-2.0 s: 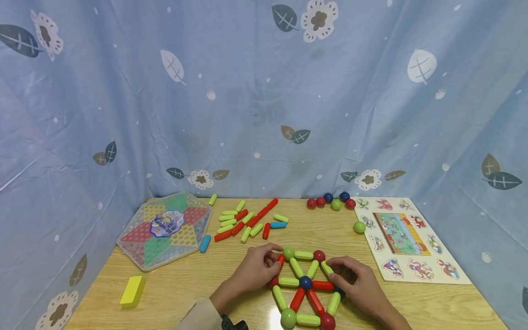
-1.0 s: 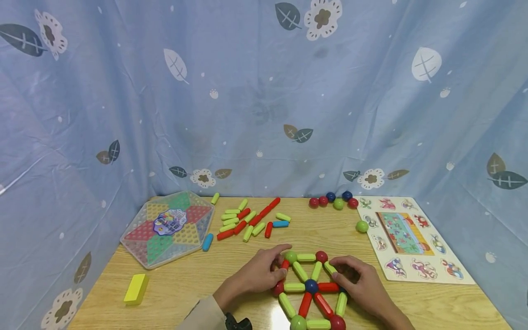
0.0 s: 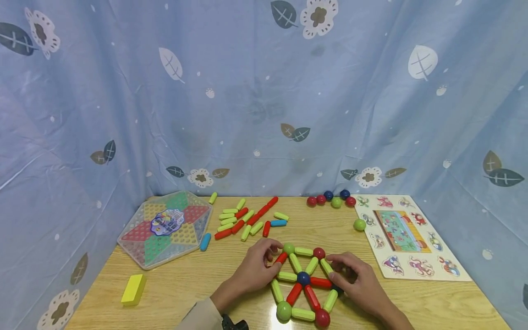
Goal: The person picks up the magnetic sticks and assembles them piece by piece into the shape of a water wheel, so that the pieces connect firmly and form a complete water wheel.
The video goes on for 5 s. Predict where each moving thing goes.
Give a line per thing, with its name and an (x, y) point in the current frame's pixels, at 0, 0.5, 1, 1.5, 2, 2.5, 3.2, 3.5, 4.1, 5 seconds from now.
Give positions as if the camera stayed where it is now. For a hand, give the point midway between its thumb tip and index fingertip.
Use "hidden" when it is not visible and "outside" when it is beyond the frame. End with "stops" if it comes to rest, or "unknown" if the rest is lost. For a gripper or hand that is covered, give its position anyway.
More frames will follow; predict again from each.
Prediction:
hexagonal magnetic wheel assembly: (304, 281) (307, 275) (308, 275) (308, 275) (308, 275) (307, 276) (305, 272) (301, 267) stops
blue magnetic stick: (205, 242) (205, 242) (206, 240) (206, 238) (209, 250) (288, 254) (307, 261) (303, 257) stops
green magnetic ball: (360, 225) (360, 225) (360, 225) (360, 225) (360, 225) (360, 225) (360, 225) (352, 223) (338, 220) (305, 247)
left hand: (283, 257) (288, 259) (242, 245) (209, 240) (206, 254) (295, 259) (311, 266) (308, 263) (307, 262) (304, 260)
right hand: (329, 268) (324, 269) (324, 269) (325, 268) (326, 268) (326, 269) (318, 267) (341, 236) (338, 221) (306, 249)

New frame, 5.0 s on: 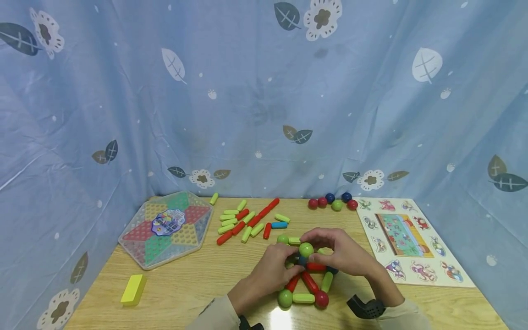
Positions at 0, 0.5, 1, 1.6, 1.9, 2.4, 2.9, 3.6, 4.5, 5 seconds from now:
lime green magnetic stick: (247, 235) (247, 235) (248, 230) (240, 235) (266, 251) (269, 257) stops
green magnetic ball: (337, 205) (337, 205) (337, 205) (337, 205) (337, 205) (337, 205) (334, 206) (310, 207) (269, 249) (270, 250)
left hand: (305, 263) (249, 239) (251, 237) (244, 238) (269, 253) (274, 265) stops
right hand: (307, 252) (313, 247) (329, 237) (327, 236) (328, 236) (328, 237) (341, 206) (314, 206) (277, 241) (331, 230)

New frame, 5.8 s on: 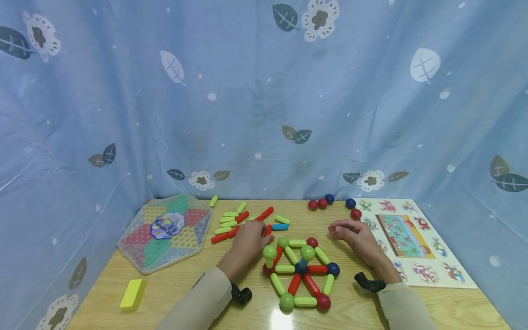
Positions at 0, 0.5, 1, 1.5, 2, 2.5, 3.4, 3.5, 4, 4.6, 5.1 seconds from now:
hexagonal magnetic wheel assembly: (301, 271) (301, 271) (301, 271) (301, 271) (301, 272) (312, 270) (310, 265) (310, 265) (309, 266) (314, 272) (314, 272)
lime green magnetic stick: (270, 262) (270, 262) (269, 262) (269, 262) (269, 262) (287, 282) (288, 281) (288, 281) (288, 282) (301, 296) (301, 296)
green magnetic ball: (270, 252) (270, 252) (270, 252) (270, 252) (269, 252) (287, 271) (289, 270) (289, 269) (288, 270) (303, 286) (303, 286)
red magnetic stick: (268, 230) (263, 227) (288, 248) (286, 251) (287, 252) (303, 261) (302, 257) (301, 258) (302, 258) (311, 268) (311, 268)
blue magnetic stick: (280, 226) (280, 226) (280, 226) (280, 226) (280, 226) (280, 226) (280, 226) (277, 230) (280, 243) (282, 259) (281, 259)
left hand: (269, 239) (266, 230) (293, 250) (291, 254) (273, 268) (280, 277) (283, 229) (280, 232) (283, 247) (286, 265) (285, 267)
right hand: (336, 228) (335, 228) (328, 239) (307, 257) (318, 263) (328, 249) (325, 242) (325, 242) (324, 244) (351, 212) (349, 209)

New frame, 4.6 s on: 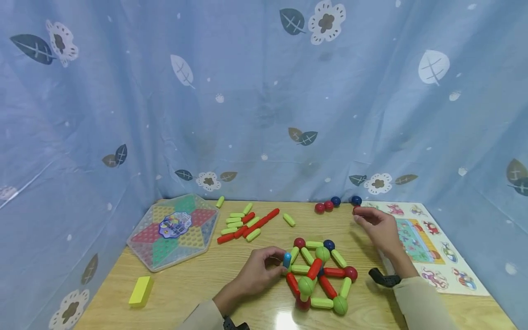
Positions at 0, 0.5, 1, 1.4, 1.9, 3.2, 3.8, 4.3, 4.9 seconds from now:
red magnetic ball: (356, 211) (356, 212) (303, 237) (288, 253) (288, 254) (288, 254) hidden hidden (284, 258)
lime green magnetic stick: (253, 235) (253, 235) (253, 235) (253, 235) (253, 235) (286, 249) (300, 273) stops
left hand: (291, 266) (290, 268) (290, 268) (289, 269) (275, 255) (291, 252) (302, 273) (300, 275) (290, 276)
right hand: (357, 215) (356, 212) (307, 237) (290, 255) (336, 242) (348, 264) (307, 292) (305, 300) (315, 300)

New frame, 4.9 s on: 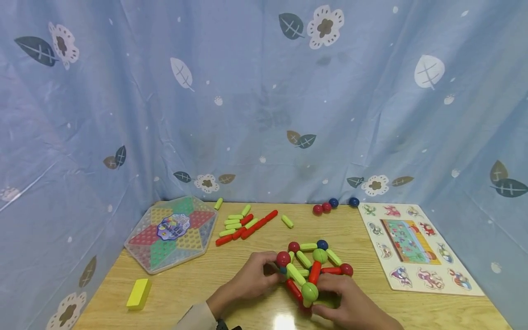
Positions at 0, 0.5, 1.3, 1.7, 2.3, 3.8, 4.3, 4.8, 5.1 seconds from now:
lime green magnetic stick: (307, 303) (307, 303) (307, 303) (307, 303) (307, 303) (307, 303) (318, 302) (319, 303) (327, 308)
green magnetic ball: (309, 292) (309, 293) (309, 293) (309, 293) (309, 293) (309, 293) (320, 291) (322, 293) (331, 298)
blue magnetic stick: (283, 270) (282, 271) (282, 271) (282, 271) (282, 271) hidden (287, 277) (287, 280) (291, 288)
red magnetic ball: (283, 259) (283, 259) (283, 259) (283, 259) (283, 259) (284, 259) (286, 267) (287, 269) (291, 278)
lime green magnetic stick: (295, 274) (296, 275) (296, 275) (296, 275) (296, 275) (296, 275) (303, 278) (304, 280) (310, 286)
lime green magnetic stick: (287, 222) (287, 222) (286, 227) (294, 228) (304, 256) (302, 258) (302, 259) (302, 260) (306, 266)
left hand: (289, 277) (279, 240) (289, 229) (296, 231) (307, 257) (297, 261) (292, 283) (294, 284) (294, 288)
right hand: (314, 300) (349, 252) (346, 253) (345, 253) (343, 256) (338, 261) (329, 251) (336, 252) (334, 257)

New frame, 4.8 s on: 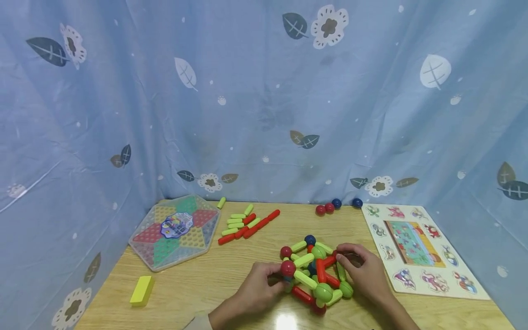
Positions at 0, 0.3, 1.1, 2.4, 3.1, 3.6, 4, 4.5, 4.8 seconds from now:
green magnetic ball: (323, 293) (332, 298) stops
blue magnetic stick: (288, 280) (291, 287) (291, 293) stops
red magnetic ball: (288, 269) (292, 277) (292, 282) stops
lime green magnetic stick: (305, 280) (311, 286) stops
red magnetic stick: (226, 239) (226, 239) (229, 238) (284, 248) (280, 256) stops
dark blue magnetic ball: (357, 203) (357, 203) (357, 203) (357, 203) (357, 203) (357, 203) (356, 201) (313, 220) (289, 240)
left hand: (296, 284) (295, 288) (232, 241) (288, 249) (289, 265) stops
right hand: (338, 252) (336, 258) (338, 257) (338, 257) (364, 216) (362, 201) (358, 201) (319, 219) (294, 238)

